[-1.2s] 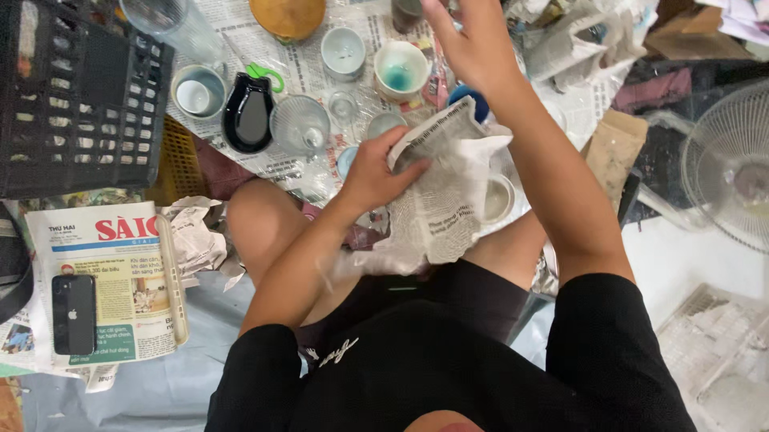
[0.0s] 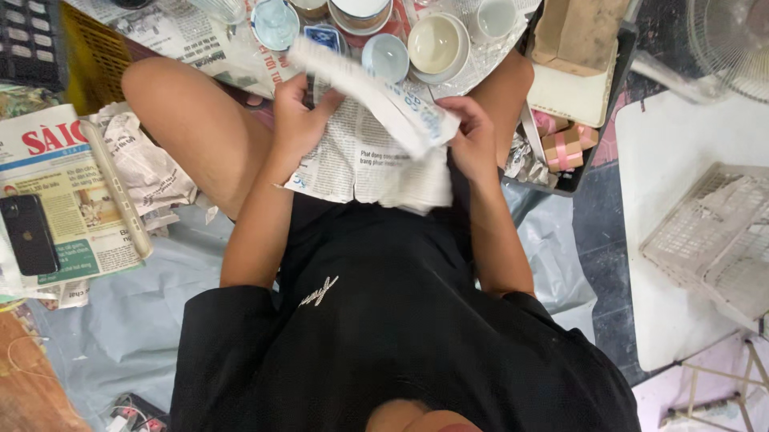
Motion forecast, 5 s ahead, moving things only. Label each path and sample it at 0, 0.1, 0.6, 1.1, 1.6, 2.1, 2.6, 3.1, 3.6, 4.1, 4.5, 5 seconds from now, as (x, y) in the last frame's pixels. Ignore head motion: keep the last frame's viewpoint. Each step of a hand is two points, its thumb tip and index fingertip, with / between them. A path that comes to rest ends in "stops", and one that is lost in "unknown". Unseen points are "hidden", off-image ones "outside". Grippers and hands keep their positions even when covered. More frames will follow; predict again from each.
torn newspaper sheet: (375, 130) (378, 138) (379, 147) (385, 147) (389, 154) (376, 167) (375, 174) (401, 160) (382, 136) (384, 118) (394, 136) (390, 141)
left hand: (340, 98)/(340, 83) (342, 107)/(343, 86) (353, 136)/(347, 121) (319, 128)/(341, 133) (366, 123)/(370, 96) (380, 135)/(379, 121) (385, 134)/(379, 124) (385, 139)/(378, 129) (376, 136)/(372, 121) (368, 108)/(368, 95) (365, 115)/(367, 97) (354, 119)/(360, 126)
right hand: (439, 117)/(439, 101) (444, 116)/(448, 100) (454, 120)/(446, 121) (456, 114)/(446, 115) (448, 123)/(487, 70) (416, 136)/(432, 79) (415, 122)/(418, 124) (455, 99)/(449, 93) (394, 138)/(439, 65) (408, 127)/(410, 107) (419, 127)/(423, 106) (440, 124)/(424, 126)

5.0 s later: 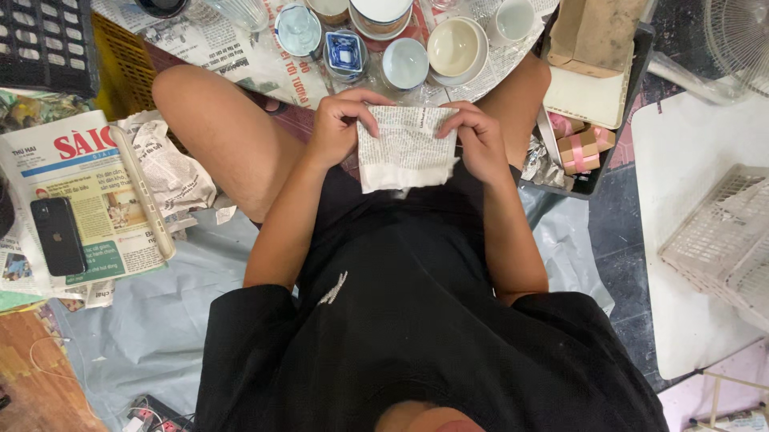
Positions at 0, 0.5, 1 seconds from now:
left hand: (371, 126)/(377, 132) (386, 134)/(390, 118) (385, 122)/(386, 116)
right hand: (455, 129)/(440, 131) (431, 136)/(440, 125) (439, 118)/(438, 114)

